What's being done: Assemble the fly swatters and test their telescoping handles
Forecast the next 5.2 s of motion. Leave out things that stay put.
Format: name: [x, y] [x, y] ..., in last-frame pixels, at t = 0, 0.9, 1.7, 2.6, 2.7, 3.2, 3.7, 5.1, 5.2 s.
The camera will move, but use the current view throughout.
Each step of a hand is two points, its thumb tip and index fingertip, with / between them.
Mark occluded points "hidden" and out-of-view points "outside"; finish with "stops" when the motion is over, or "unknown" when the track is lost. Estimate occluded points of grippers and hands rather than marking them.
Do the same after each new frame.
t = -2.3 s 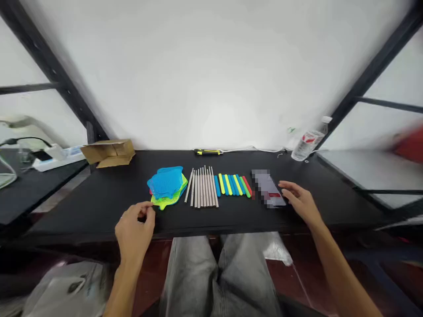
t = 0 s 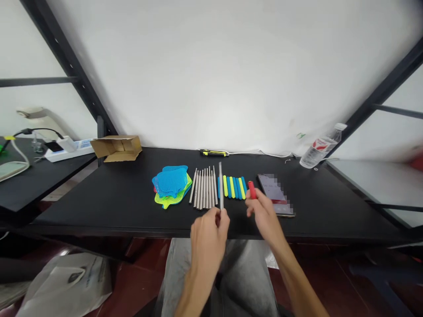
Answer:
red handle grip: [252, 190] [229, 200] [228, 205] [231, 198] [229, 197] hidden hidden [256, 217] [259, 225]
telescoping metal rod: [221, 187] [185, 184] [195, 184] [207, 181] [208, 182] [215, 181] [217, 180] [207, 190] [209, 188]
red swatter head: [155, 188] [155, 188] [155, 188] [155, 188] [155, 188] [157, 189] [158, 190] [184, 170] [184, 171]
left hand: [225, 211]/[226, 225] [187, 179]/[190, 184] [203, 184]/[204, 187] [216, 183]/[218, 184] [217, 185]/[219, 186] [160, 182]/[162, 177] [162, 189]/[157, 193] [188, 179]/[188, 179] [187, 181]/[187, 181]
right hand: [248, 195]/[243, 197] [224, 199]/[218, 200] [219, 201]/[215, 205] [225, 196]/[221, 197] [226, 196]/[221, 199] [225, 196]/[219, 196] [227, 194]/[222, 196] [214, 196]/[211, 198] [215, 194]/[214, 203]

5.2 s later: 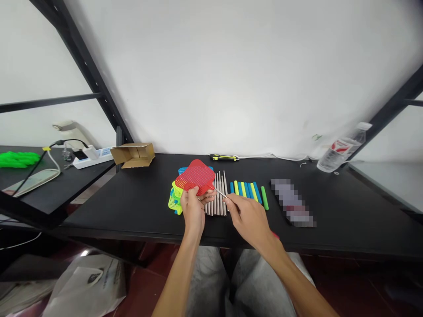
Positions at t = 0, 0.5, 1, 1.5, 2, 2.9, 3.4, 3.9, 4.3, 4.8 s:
red handle grip: [276, 235] [274, 238] [275, 234] hidden hidden hidden [239, 212] [198, 217] [158, 223] hidden
telescoping metal rod: [222, 195] [222, 198] [223, 201] [225, 205] [227, 206] [222, 198] [221, 201] [218, 187] [161, 176] [157, 188]
red swatter head: [196, 177] [196, 180] [195, 182] [197, 184] [202, 180] [197, 180] [185, 181] [197, 157] [163, 143] [167, 171]
left hand: [200, 187]/[200, 187] [200, 189]/[200, 189] [201, 194]/[206, 198] [202, 199]/[207, 213] [213, 186]/[214, 185] [210, 183]/[208, 181] [197, 181]/[197, 180] [228, 192]/[231, 191] [170, 183]/[169, 180] [157, 191]/[158, 192]
right hand: [228, 201]/[227, 210] [227, 203]/[227, 211] [229, 207]/[230, 216] [231, 209]/[232, 223] [229, 208]/[232, 224] [221, 200]/[220, 208] [238, 210]/[236, 220] unknown

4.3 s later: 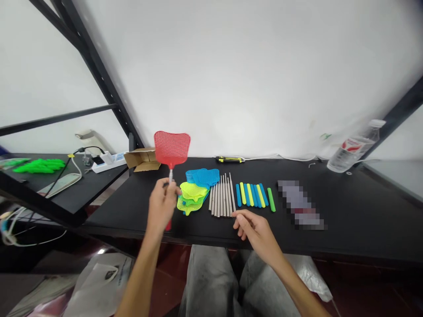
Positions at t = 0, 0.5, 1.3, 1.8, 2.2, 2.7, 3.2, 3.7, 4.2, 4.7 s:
red handle grip: [169, 222] hidden hidden [161, 208] stops
telescoping metal rod: [171, 179] [167, 189] [169, 188] stops
red swatter head: [172, 148] [175, 174] [179, 168] stops
blue swatter head: [200, 177] [200, 177] [200, 177] [205, 174] [199, 168] [217, 146] [193, 158] [193, 173] [195, 167] [195, 167]
blue handle grip: [239, 195] [239, 195] [239, 195] [239, 195] [238, 191] [234, 163] [238, 174] [230, 180] [239, 165] [236, 168]
telescoping metal rod: [232, 193] [232, 193] [232, 193] [232, 193] [232, 193] [232, 193] [232, 193] [234, 196] [233, 176] [208, 159]
left hand: [179, 185]/[178, 182] [167, 193]/[167, 194] [176, 185]/[174, 183] [206, 176]/[196, 174] [199, 172]/[193, 172] [225, 153]/[223, 157] [197, 164]/[195, 166] [192, 175]/[185, 174] [237, 167]/[237, 177] [207, 154]/[207, 159]
right hand: [239, 216]/[230, 217] [239, 216]/[231, 217] [240, 215]/[231, 216] [245, 187]/[245, 191] [239, 192]/[242, 195] [238, 171]/[233, 174] [236, 181]/[243, 188] [233, 191]/[239, 189] [232, 173]/[234, 180] [235, 174]/[228, 173]

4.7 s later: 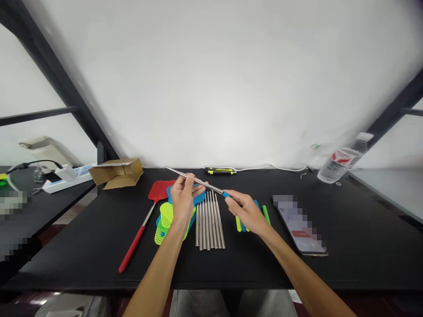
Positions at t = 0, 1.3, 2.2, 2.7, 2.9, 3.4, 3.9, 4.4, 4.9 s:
blue swatter head: [173, 194] [173, 194] [182, 194] [183, 192] [184, 191] [182, 182] [196, 175] [195, 180] [195, 181]
blue handle grip: [229, 196] [228, 195] hidden hidden hidden hidden [280, 219] [275, 223] [275, 223]
telescoping metal rod: [195, 180] [211, 178] [217, 186] [218, 184] [219, 184] [220, 185] [225, 188] [220, 197] [221, 198]
left hand: [193, 174]/[193, 178] [219, 183]/[223, 183] [185, 208]/[185, 183] [184, 207]/[183, 182] [184, 205]/[182, 182] [188, 198]/[176, 170] [208, 184]/[193, 167] [207, 192]/[191, 173] [207, 192]/[190, 173]
right hand: [227, 198]/[219, 195] [229, 196]/[221, 202] [227, 200]/[222, 201] [228, 201]/[221, 191] [229, 201]/[222, 191] [230, 197]/[224, 196] [236, 194]/[228, 193] [229, 202]/[224, 201] [229, 202]/[223, 202]

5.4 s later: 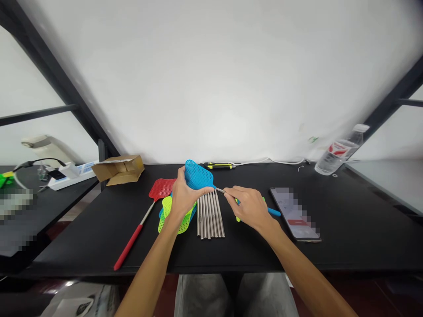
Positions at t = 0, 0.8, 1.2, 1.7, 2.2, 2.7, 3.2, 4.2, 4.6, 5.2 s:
blue swatter head: [198, 176] [206, 179] [208, 181] [194, 185] [197, 194] [197, 195] [194, 198] [148, 166] [160, 186] [162, 188]
blue handle grip: [273, 211] [274, 215] [274, 219] hidden hidden hidden hidden [90, 301] hidden hidden
telescoping metal rod: [221, 190] [226, 194] [225, 196] [225, 203] [226, 212] [227, 212] [227, 225] [136, 193] [146, 206] [150, 206]
left hand: [209, 188]/[191, 168] [218, 193]/[199, 170] [218, 194]/[201, 171] [190, 191]/[187, 187] [211, 201]/[211, 213] [220, 208]/[223, 211] [213, 212]/[222, 215] [138, 200]/[144, 201] [148, 211]/[150, 212] [153, 211]/[151, 211]
right hand: [228, 194]/[226, 198] [227, 195]/[227, 204] [225, 196]/[227, 208] [230, 209]/[223, 205] [228, 216]/[223, 219] [226, 219]/[224, 225] [238, 235]/[233, 242] [239, 238]/[229, 233] [240, 241]/[229, 235] [232, 233]/[227, 230]

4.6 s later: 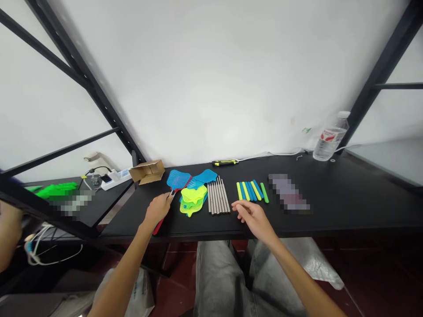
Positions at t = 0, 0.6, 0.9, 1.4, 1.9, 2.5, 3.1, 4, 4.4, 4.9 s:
telescoping metal rod: [225, 195] [225, 195] [226, 193] [226, 191] [233, 188] [258, 179] [250, 176] [263, 189] [260, 196] [251, 187]
blue handle grip: [258, 189] [258, 189] [258, 189] [258, 189] [258, 189] [258, 189] [254, 184] [236, 199] [237, 204] [235, 194]
blue swatter head: [205, 177] [205, 177] [205, 177] [205, 177] [210, 173] [213, 171] [212, 175] [205, 177] stops
left hand: [172, 196]/[173, 199] [176, 196]/[174, 198] [179, 197]/[178, 200] [180, 191]/[176, 190] [215, 176]/[205, 167] [218, 176]/[207, 165] [216, 177]/[206, 169] [240, 204]/[242, 196] [241, 207]/[243, 199] [238, 197]/[239, 192]
right hand: [238, 206]/[232, 206] [234, 204]/[230, 204] [227, 199]/[231, 202] [231, 199]/[232, 200] [235, 199]/[236, 201] [254, 191]/[250, 192] [259, 189]/[260, 188] [261, 179]/[253, 192] [257, 187]/[252, 198] [241, 183]/[240, 192]

